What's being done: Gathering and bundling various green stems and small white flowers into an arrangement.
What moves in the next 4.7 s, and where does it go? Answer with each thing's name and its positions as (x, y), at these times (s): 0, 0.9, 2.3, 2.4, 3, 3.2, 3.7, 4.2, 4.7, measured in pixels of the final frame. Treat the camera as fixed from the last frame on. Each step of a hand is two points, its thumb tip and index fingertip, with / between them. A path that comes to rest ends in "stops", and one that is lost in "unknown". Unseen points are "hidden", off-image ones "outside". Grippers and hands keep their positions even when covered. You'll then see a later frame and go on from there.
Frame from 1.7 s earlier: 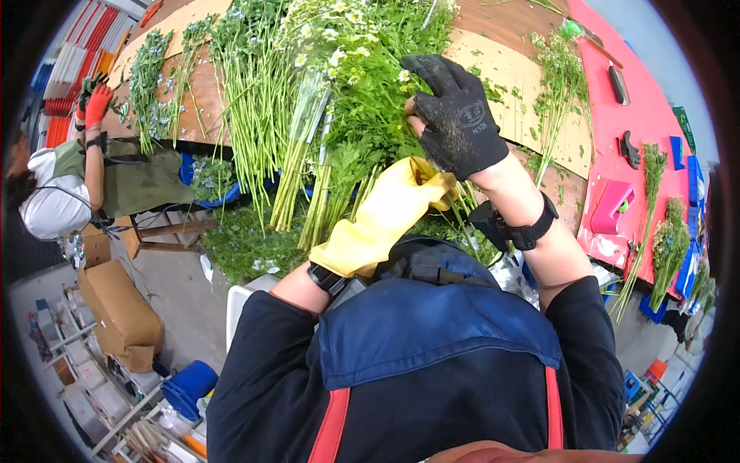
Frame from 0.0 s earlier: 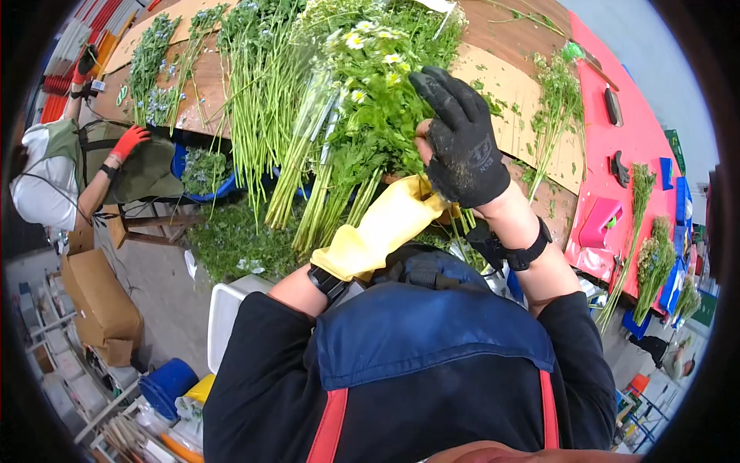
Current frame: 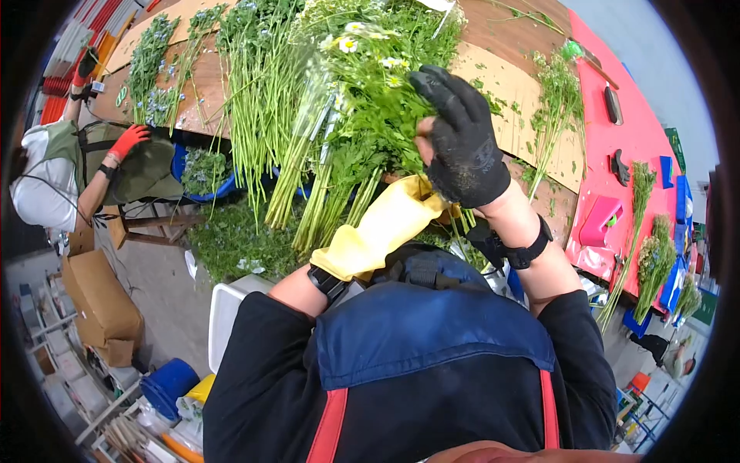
leafy bunch of white daisies: (382, 110) (407, 134) (402, 100) stops
long white daisy stem: hidden (414, 109) (554, 138) (543, 128) (509, 212) (510, 205) (558, 118) (558, 125) hidden
leafy white daisy stem: hidden hidden hidden hidden hidden hidden hidden (429, 77) (540, 59)
left hand: (453, 194)/(455, 203) (463, 211)/(472, 216) (467, 186)/(469, 178) (496, 188)/(492, 164) (555, 238)/(570, 218) (554, 230)/(569, 207) (462, 172)/(461, 162) (364, 116)/(364, 107) (277, 58)/(273, 59)
right hand: (426, 127)/(429, 114) (467, 147)/(467, 138) (555, 237)/(555, 234) (542, 248)/(545, 243) (492, 269)/(494, 266) (496, 269)/(498, 265) (548, 194)/(557, 186) (507, 155)/(507, 150) (593, 205)/(596, 198)

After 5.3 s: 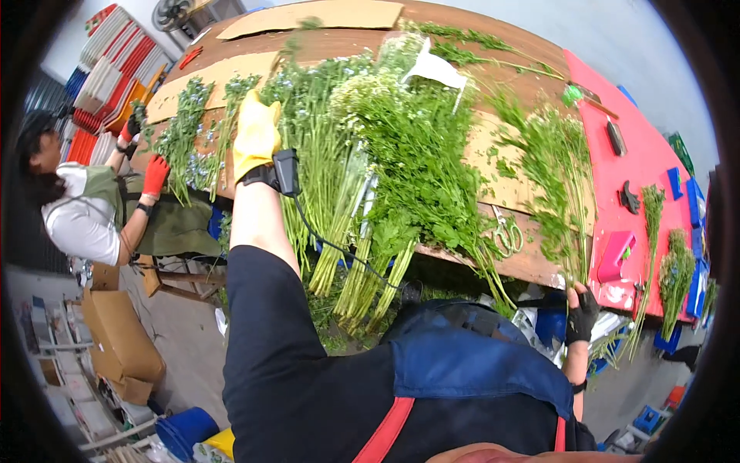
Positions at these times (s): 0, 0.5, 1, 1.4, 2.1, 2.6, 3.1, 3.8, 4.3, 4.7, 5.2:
leafy bunch of white daisies: (422, 174) (422, 174) (422, 174) (422, 174) (422, 174) (422, 174) (422, 174) (422, 174) (422, 174) (433, 179) (468, 159)
leafy white daisy stem: (543, 174) (477, 185) (478, 170) (485, 171) (488, 193) (453, 172) (514, 255) (534, 256) (562, 200) (562, 200) hidden
left hand: (278, 103)/(261, 92) (453, 122)/(462, 123) (482, 140)/(478, 132) (522, 166)/(523, 148) (517, 163)/(512, 155) (508, 117)/(515, 118) (562, 287)/(569, 270) (568, 277)/(572, 240) (481, 255)/(483, 247) (450, 242)/(455, 234) (456, 209)/(453, 197)
right hand: (570, 291)/(571, 286) (526, 273)/(527, 268) (498, 184)/(497, 181) (501, 194)/(497, 199) (509, 233)/(513, 219) (505, 287)/(511, 284) (503, 320)/(501, 312) (531, 317)/(531, 309) (514, 232)/(516, 224) (489, 245)/(493, 234) (552, 215)/(558, 209)

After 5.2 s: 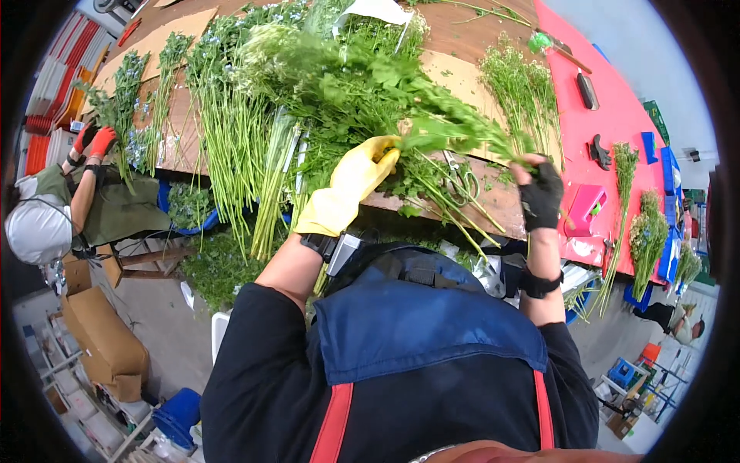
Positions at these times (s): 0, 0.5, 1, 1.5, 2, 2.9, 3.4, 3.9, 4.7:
leafy bunch of white daisies: (405, 98) (512, 11) outside (439, 171) (390, 165) (399, 152) (400, 161) (387, 160) (366, 158)
left hand: (398, 155)/(396, 142) (401, 136)/(404, 131) (428, 119)/(437, 100) (355, 75)/(350, 24) (317, 128)/(336, 51) (303, 58)/(353, 55) (357, 112)/(353, 71) (333, 118)/(315, 70) (332, 121)/(319, 80)
right hand: (511, 163)/(519, 156) (632, 124)/(638, 115) (638, 169)/(646, 161) (483, 177)/(492, 160) (432, 164)/(432, 151) (407, 174)/(415, 165) (430, 196)/(420, 176) (433, 201)/(422, 166) (424, 158)/(416, 141)

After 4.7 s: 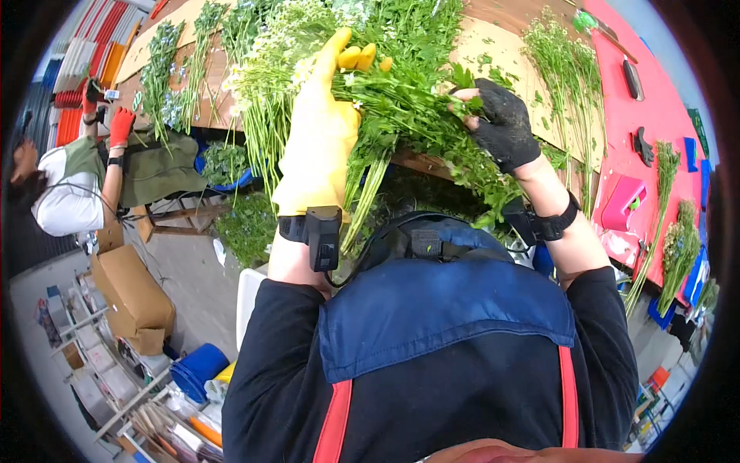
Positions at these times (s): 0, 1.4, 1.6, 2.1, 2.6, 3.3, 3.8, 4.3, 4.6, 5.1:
leafy bunch of white daisies: (387, 98) (351, 126) (341, 129) (320, 139) (327, 146) (315, 145) (311, 151) (295, 143) (350, 136) (366, 131)
left hand: (360, 70)/(347, 31) (292, 88)/(310, 70) (293, 91)/(312, 74) (263, 104)/(284, 77) (253, 97)/(270, 72) (233, 96)/(250, 68) (202, 108)/(219, 75) (182, 102)/(197, 77) (280, 62)/(305, 40) (313, 54)/(335, 35)
right hand: (458, 115)/(450, 96) (450, 174)/(429, 154) (411, 163)/(379, 149) (350, 137)/(359, 121) (408, 171)/(398, 152) (413, 148)/(410, 134) (420, 167)/(418, 156) (496, 237)/(499, 224) (461, 189)/(455, 165) (462, 191)/(454, 162)

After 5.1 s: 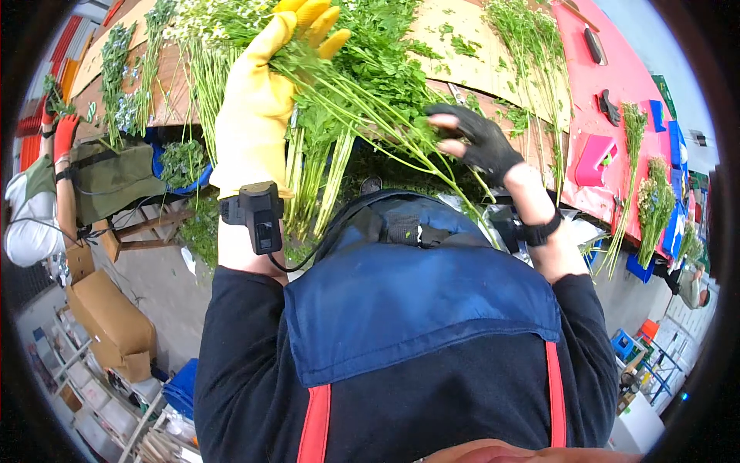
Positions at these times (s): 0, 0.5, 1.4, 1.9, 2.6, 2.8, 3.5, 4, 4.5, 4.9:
leafy bunch of white daisies: (335, 95) (336, 99) (363, 56) (367, 57) (363, 52) (365, 52) (367, 55) (484, 182) (465, 173) (450, 154)
left hand: (278, 16)/outside (272, 25)/(291, 8) (420, 110)/(430, 106) (425, 116)/(436, 117) (412, 103)/(421, 96) (415, 107)/(421, 89) (415, 113)/(425, 109) (426, 183)/(446, 179) (412, 186)/(442, 184) (384, 185)/(420, 181)
right hand: (438, 153)/(427, 125) (442, 169)/(429, 160) (453, 148)/(452, 137) (402, 76)/(406, 63) (416, 86)/(409, 71) (409, 90)/(408, 71) (466, 156)/(469, 142) unknown

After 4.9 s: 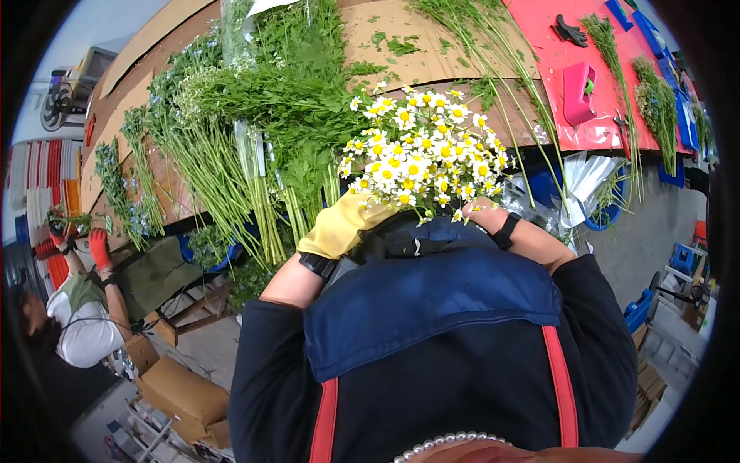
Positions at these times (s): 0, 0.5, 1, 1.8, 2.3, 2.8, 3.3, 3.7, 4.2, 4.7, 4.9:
leafy bunch of white daisies: (422, 160) (412, 151) (363, 118) (320, 111) (380, 87) (449, 109) (471, 110) (484, 103) (522, 116) (563, 168) (497, 78)
left hand: (375, 212)/(403, 198) (374, 207)/(403, 183) (387, 171)/(398, 161) (386, 122)/(403, 105) (446, 137)/(455, 126) (450, 165)/(460, 151) (454, 169)/(462, 155) (465, 161)/(475, 143) (481, 140)/(495, 124) (492, 156)/(503, 148) (476, 128)/(484, 126)

